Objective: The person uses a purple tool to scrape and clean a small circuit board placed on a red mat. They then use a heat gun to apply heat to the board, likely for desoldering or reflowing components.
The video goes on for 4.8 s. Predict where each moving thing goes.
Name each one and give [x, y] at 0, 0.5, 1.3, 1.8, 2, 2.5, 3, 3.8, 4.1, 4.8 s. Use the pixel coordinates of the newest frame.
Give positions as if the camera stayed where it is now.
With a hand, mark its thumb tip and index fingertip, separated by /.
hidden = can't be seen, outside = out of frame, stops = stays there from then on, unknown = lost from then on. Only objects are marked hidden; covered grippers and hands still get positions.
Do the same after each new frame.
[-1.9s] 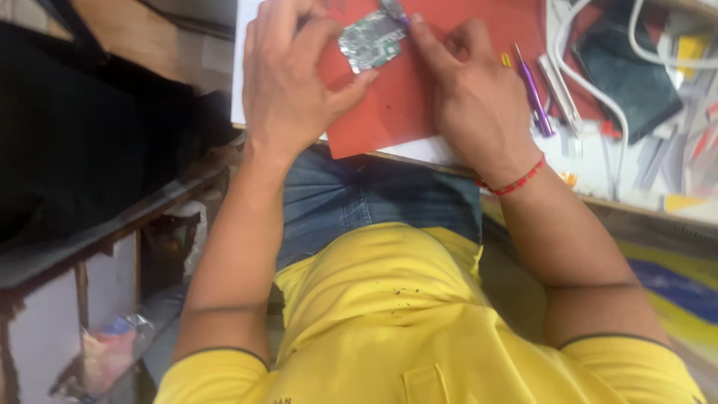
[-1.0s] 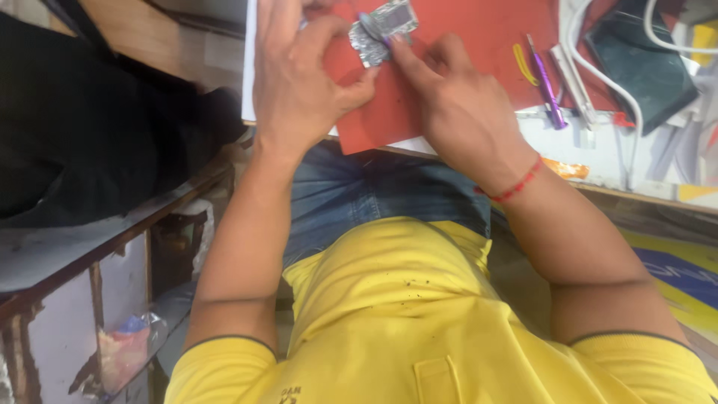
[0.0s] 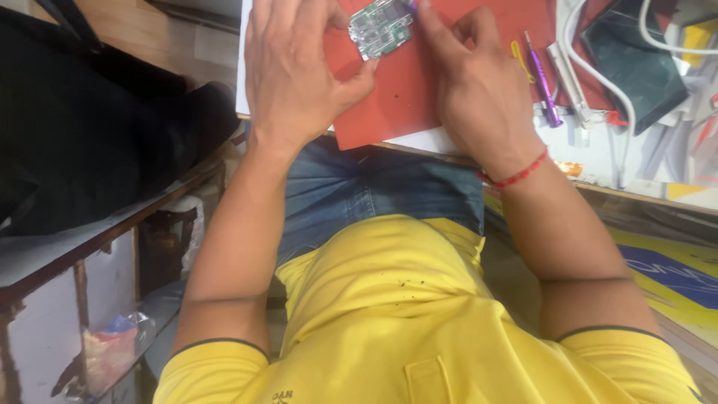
purple-handled toothbrush: [412, 6] [416, 4] [409, 27] [393, 44] [381, 49] [382, 56] [366, 58] [374, 58] [394, 31] [393, 21]
small green circuit board: [380, 27] [382, 28] [386, 27] [390, 17] [389, 23] [389, 26] [376, 25] [384, 29] [374, 40] [369, 38]
left hand: [362, 63]/[336, 32] [366, 65]/[343, 28] [369, 66]/[340, 36] [371, 62]/[340, 31] [369, 61]/[339, 32] [366, 65]/[336, 14] [370, 63]/[335, 2] [370, 70]/[340, 26] [359, 79]/[329, 34] [353, 80]/[325, 46]
right hand: [452, 72]/[420, 14] [455, 68]/[424, 7] [455, 76]/[419, 30] [438, 89]/[405, 44] [435, 91]/[396, 46] [435, 92]/[389, 47] [432, 103]/[392, 63] [443, 82]/[393, 51] [448, 76]/[403, 33] [435, 68]/[405, 31]

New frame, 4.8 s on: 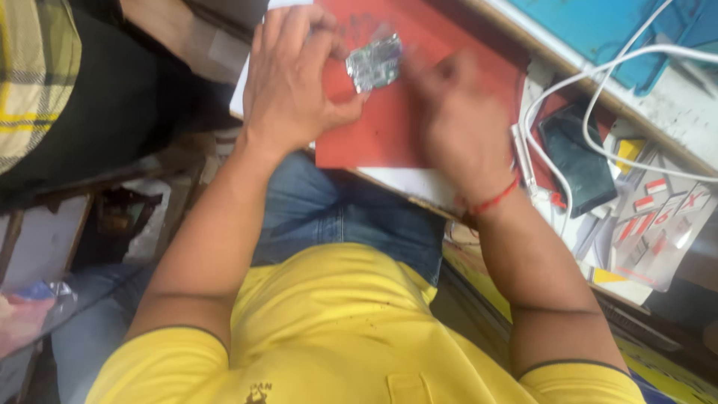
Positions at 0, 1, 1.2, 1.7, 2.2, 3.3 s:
purple-handled toothbrush: [398, 53] [405, 44] [400, 29] [395, 51] [386, 49] [389, 59]
small green circuit board: [375, 63] [370, 54] [371, 44] [374, 37] [373, 33] [376, 38]
left hand: [353, 97]/[333, 62] [357, 84]/[332, 51] [352, 87]/[331, 52] [355, 83]/[329, 51] [358, 73]/[328, 43] [353, 74]/[331, 43]
right hand: [429, 101]/[407, 63] [437, 98]/[412, 49] [428, 86]/[419, 43] [435, 108]/[407, 56] [420, 101]/[397, 52] [429, 107]/[400, 65]

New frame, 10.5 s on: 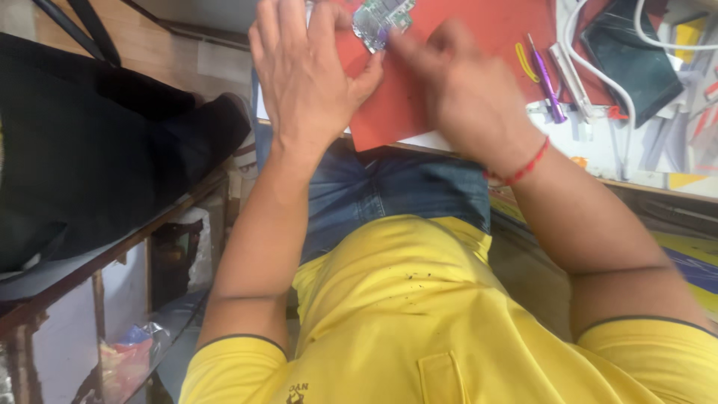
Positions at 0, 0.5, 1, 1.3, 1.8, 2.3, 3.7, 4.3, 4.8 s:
purple-handled toothbrush: [384, 35] [379, 40] [383, 38] [410, 5] [397, 6] [386, 38] [375, 49] [371, 51] [381, 69]
small green circuit board: [383, 18] [381, 17] [379, 17] [377, 15] [372, 27] [367, 23] [367, 27] stops
left hand: [370, 63]/[340, 32] [368, 64]/[339, 28] [366, 60]/[339, 27] [364, 62]/[340, 28] [356, 68]/[332, 28] [353, 69]/[325, 38] [358, 68]/[329, 34] [360, 67]/[332, 32] [353, 72]/[326, 25]
right hand: [440, 70]/[404, 25] [437, 73]/[400, 27] [439, 73]/[404, 24] [445, 69]/[412, 16] [447, 56]/[408, 13] [444, 69]/[402, 33] [424, 72]/[384, 36] [426, 72]/[386, 34] [414, 88]/[381, 46]

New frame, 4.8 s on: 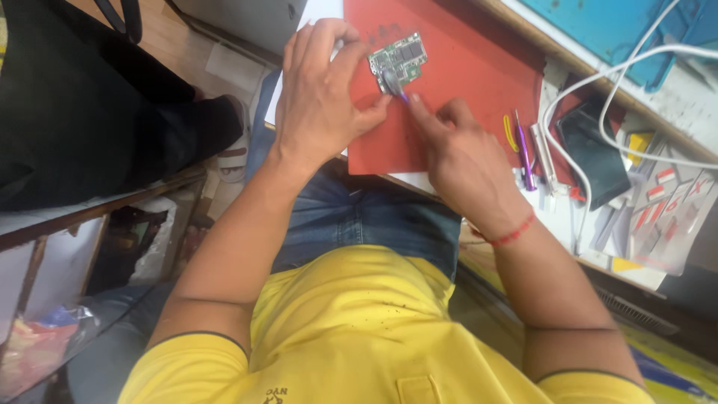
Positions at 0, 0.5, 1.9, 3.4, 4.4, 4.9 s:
purple-handled toothbrush: [404, 97] [385, 75] [430, 50] [440, 46] [402, 88] [400, 86]
right hand: [431, 120]/[408, 76] [420, 119]/[394, 79] [461, 107]/[430, 66] [463, 103]/[442, 59] [450, 118]/[423, 77] [447, 134]/[412, 89]

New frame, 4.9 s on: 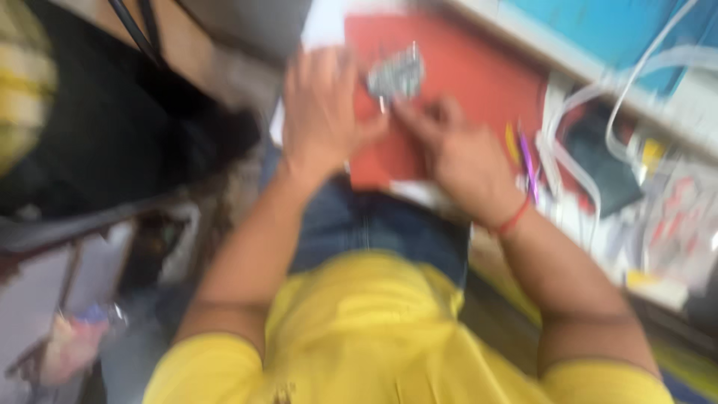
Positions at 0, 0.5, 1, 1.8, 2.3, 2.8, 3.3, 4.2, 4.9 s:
purple-handled toothbrush: [392, 99] [393, 112] [406, 101] [388, 104] [407, 119] [396, 85] [410, 89] [420, 99] [427, 84]
small green circuit board: [395, 75] [396, 90] [398, 89] [395, 85] [399, 86] [395, 76] [396, 81] stops
left hand: [386, 119]/[362, 78] [383, 121]/[366, 83] [383, 119]/[362, 87] [382, 116]/[361, 79] [385, 116]/[367, 73] [396, 97]/[375, 50] [386, 107]/[377, 66] [385, 107]/[378, 59] [385, 108]/[365, 59]
right hand: [437, 144]/[403, 101] [441, 138]/[411, 98] [440, 129]/[419, 88] [438, 127]/[411, 91] [435, 141]/[406, 95] [436, 137]/[409, 90] [441, 124]/[419, 86] [452, 121]/[424, 74] [446, 121]/[428, 78]

